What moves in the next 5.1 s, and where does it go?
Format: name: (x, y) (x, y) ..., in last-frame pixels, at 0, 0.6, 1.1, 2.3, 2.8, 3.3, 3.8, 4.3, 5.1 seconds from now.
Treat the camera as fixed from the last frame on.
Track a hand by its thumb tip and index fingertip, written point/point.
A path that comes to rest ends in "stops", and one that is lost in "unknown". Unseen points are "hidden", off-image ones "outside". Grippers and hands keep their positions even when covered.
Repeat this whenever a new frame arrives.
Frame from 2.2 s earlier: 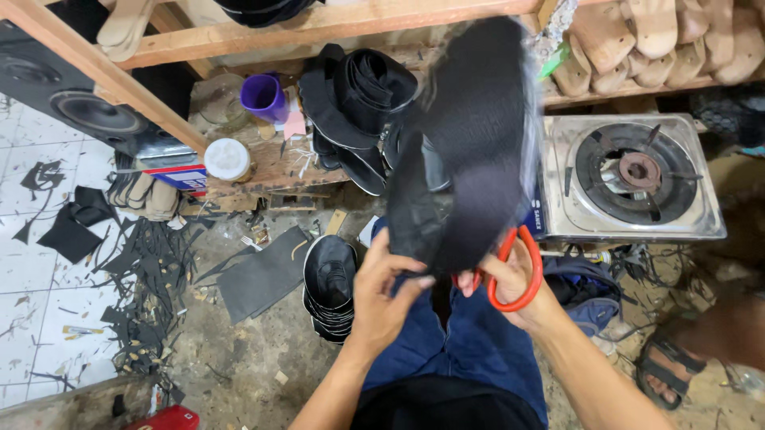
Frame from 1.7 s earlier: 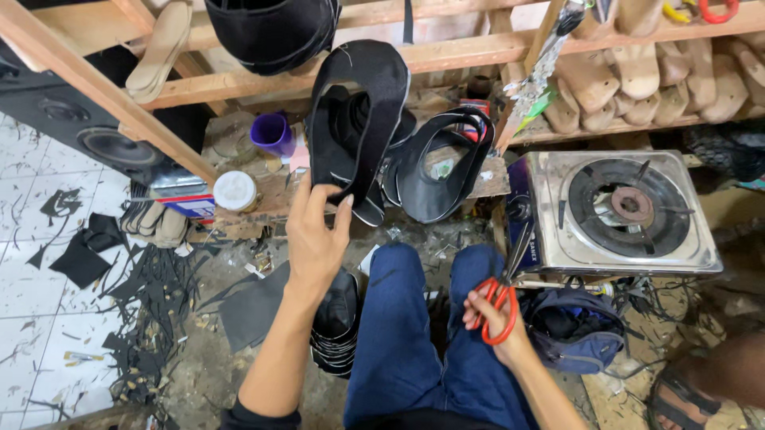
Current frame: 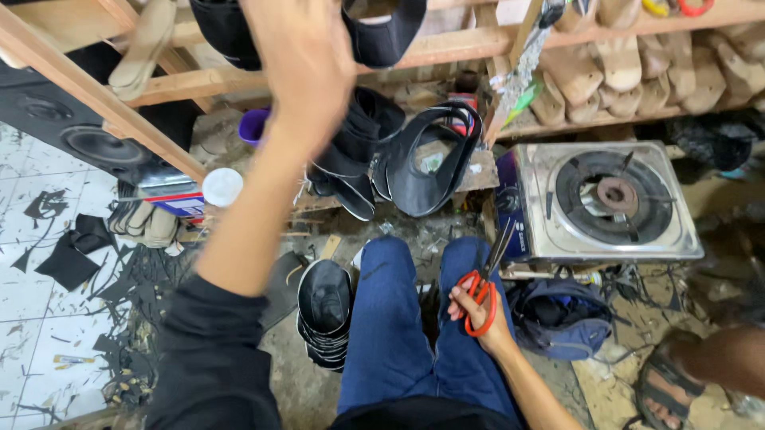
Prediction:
red-handled scissors: (483, 287) (488, 287) (524, 261) (530, 280) (521, 302) (498, 312) (512, 301) (505, 303) (490, 294)
black shoe upper: (382, 26) (371, 54) stops
black shoe upper: (433, 161) (438, 149) (427, 286) (323, 298) (303, 310) (388, 321) (363, 322) (372, 328) (413, 328)
left hand: (347, 71)/(349, 48) (446, 136)/(447, 128) (414, 245)/(425, 239) (412, 264)/(397, 230) (401, 271)/(369, 219) (396, 274)/(375, 226) (404, 286)/(372, 220) (410, 288)/(382, 280) (411, 285)/(380, 275)
right hand: (456, 288)/(457, 291) (461, 290)/(464, 291) (511, 268)/(495, 265) (496, 298)/(502, 283) (493, 320)/(516, 297) (478, 349)/(515, 308) (496, 339)/(526, 280) (488, 342)/(515, 280) (483, 322)/(507, 273)

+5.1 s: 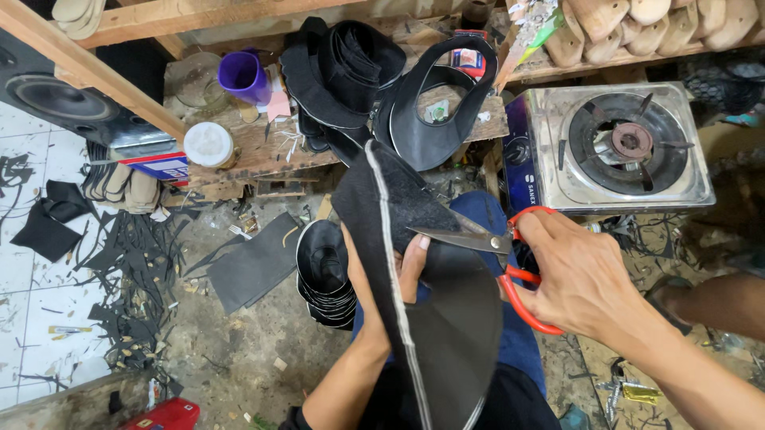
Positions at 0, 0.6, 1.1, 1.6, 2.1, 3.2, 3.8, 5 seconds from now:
red-handled scissors: (504, 251) (498, 257) (501, 257) (503, 257) (522, 259) (524, 248) (519, 255) (516, 254)
black shoe upper: (421, 287) (423, 294) (421, 294) (420, 293) (414, 293) (443, 297) stops
left hand: (418, 244)/(385, 234) (427, 241)/(372, 216) (426, 241)/(405, 261) (435, 250)/(414, 270) (430, 239)/(389, 197) (446, 243)/(421, 204) (440, 244)/(435, 211) (441, 244)/(435, 218)
right hand: (497, 279)/(523, 229) (498, 285)/(516, 252) (508, 278)/(532, 265) (503, 281)/(528, 260) (496, 289)/(542, 267) (513, 275)/(553, 254) (510, 277)/(545, 256) (509, 274)/(539, 257)

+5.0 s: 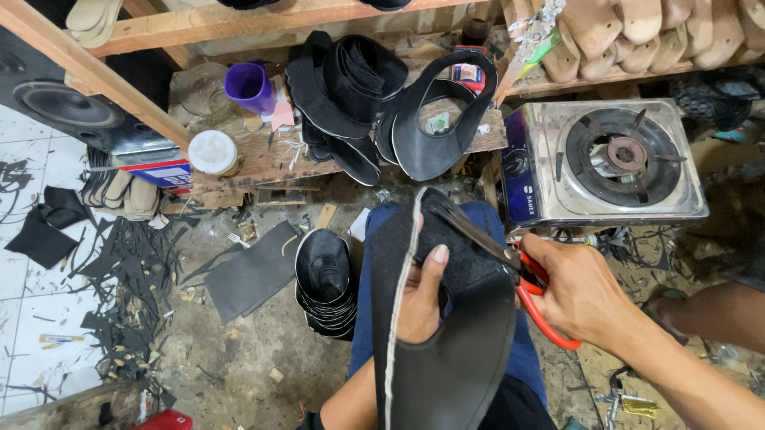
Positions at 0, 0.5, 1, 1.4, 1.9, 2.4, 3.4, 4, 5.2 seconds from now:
red-handled scissors: (516, 263) (521, 254) (515, 239) (601, 221) (635, 206) (486, 272) (495, 268) (478, 268) (556, 221)
black shoe upper: (442, 308) (419, 303) (392, 221) (443, 275) (498, 248) outside outside stops
black shoe upper: (442, 116) (442, 116) (442, 116) (442, 116) (442, 116) (442, 116) (450, 88) (415, 232) (443, 293)
left hand: (442, 252)/(436, 227) (436, 246)/(411, 210) (462, 273)/(430, 211) (429, 260)/(440, 230) (427, 315)/(404, 300) (390, 57)/(365, 47) (448, 104)/(461, 83) (450, 303)/(463, 287) (445, 255)/(431, 215)
right hand: (509, 283)/(539, 266) (505, 288)/(541, 252) (502, 269)/(547, 233) (566, 246)/(549, 228) (566, 206)/(589, 203) (466, 265)/(473, 265) (472, 262)/(480, 262) (456, 283)/(467, 272) (509, 234)/(538, 219)

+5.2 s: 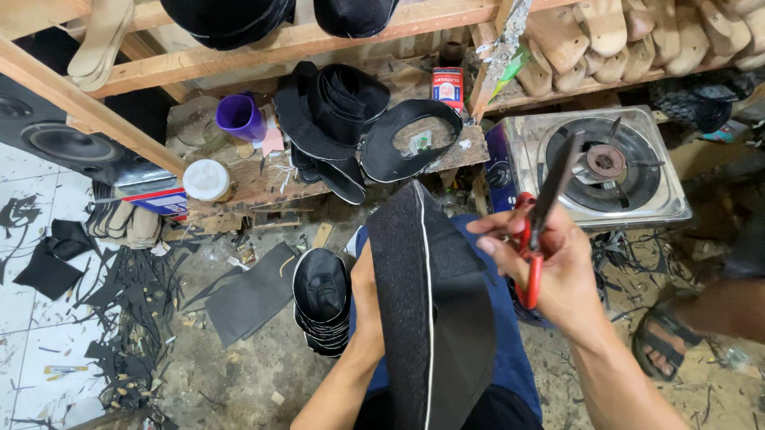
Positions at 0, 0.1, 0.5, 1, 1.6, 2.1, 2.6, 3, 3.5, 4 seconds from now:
red-handled scissors: (533, 229) (520, 236) (490, 233) (477, 234) (482, 237) (471, 246) (561, 232) (528, 256) (520, 256) (525, 250)
black shoe upper: (428, 305) (430, 304) (441, 305) (435, 306) (451, 300) (444, 314) (374, 296) (397, 294) stops
left hand: (428, 267)/(413, 229) (431, 270)/(415, 233) (433, 271)/(414, 238) (427, 267)/(413, 221) (425, 273)/(406, 224) (432, 270)/(426, 247) (403, 254)/(372, 200) (399, 250)/(393, 240) (396, 249)/(398, 245) (401, 245)/(392, 241)
right hand: (489, 244)/(515, 228) (479, 244)/(505, 230) (458, 252)/(485, 229) (459, 253)/(480, 229) (464, 249)/(477, 234) (467, 271)/(470, 254) (529, 252)/(544, 230) (517, 294)/(544, 239) (504, 293)/(541, 236) (508, 288)/(550, 237)

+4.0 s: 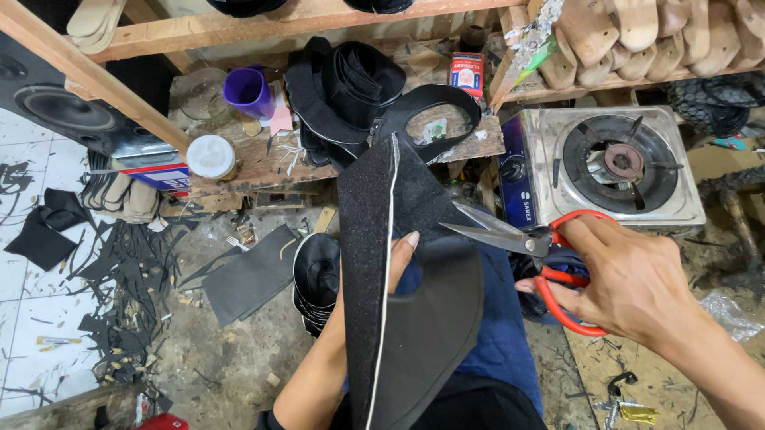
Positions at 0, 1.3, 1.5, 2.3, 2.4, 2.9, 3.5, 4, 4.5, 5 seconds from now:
red-handled scissors: (540, 248) (529, 248) (524, 251) (521, 266) (520, 260) (515, 254) (514, 256) (515, 253) (516, 235) (513, 239)
black shoe upper: (406, 281) (433, 289) (430, 289) (425, 295) (425, 295) (435, 304) (424, 304) (433, 304) (348, 226) (394, 229)
left hand: (411, 236)/(401, 231) (435, 250)/(421, 263) (435, 249)/(422, 252) (422, 242)/(401, 212) (416, 237)/(409, 233) (442, 249)/(452, 243) (448, 262)/(429, 222) (438, 250)/(427, 209) (439, 255)/(407, 193) (442, 263)/(409, 202)
right hand: (520, 287)/(568, 237) (512, 285)/(551, 233) (511, 287)/(542, 242) (502, 291)/(550, 272) (505, 290)/(547, 265) (514, 277)/(541, 257) (502, 286)/(538, 261) (506, 277)/(539, 256) (497, 268)/(545, 220) (502, 264)/(542, 235)

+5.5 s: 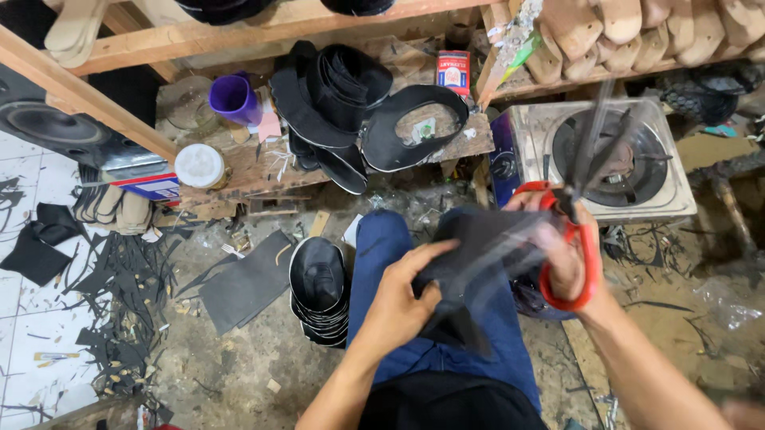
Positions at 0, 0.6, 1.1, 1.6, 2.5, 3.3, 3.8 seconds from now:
red-handled scissors: (568, 209) (549, 219) (505, 230) (543, 210) (487, 236) (496, 266) (525, 231)
black shoe upper: (476, 275) (439, 231) (434, 268) (433, 224) outside stops
black shoe upper: (414, 128) (414, 128) (414, 128) (414, 128) (400, 129) (414, 255) (425, 248)
left hand: (430, 283)/(445, 237) (396, 281)/(381, 242) (403, 311)/(387, 271) (407, 294)/(384, 282) (457, 131)/(447, 98) (424, 309)/(439, 298) (425, 278)/(436, 270)
right hand: (537, 225)/(528, 219) (504, 240)/(517, 228) (482, 240)/(495, 241) (509, 214)/(504, 218) (462, 237)/(464, 238) (479, 258)/(475, 264) (478, 255)/(504, 240)

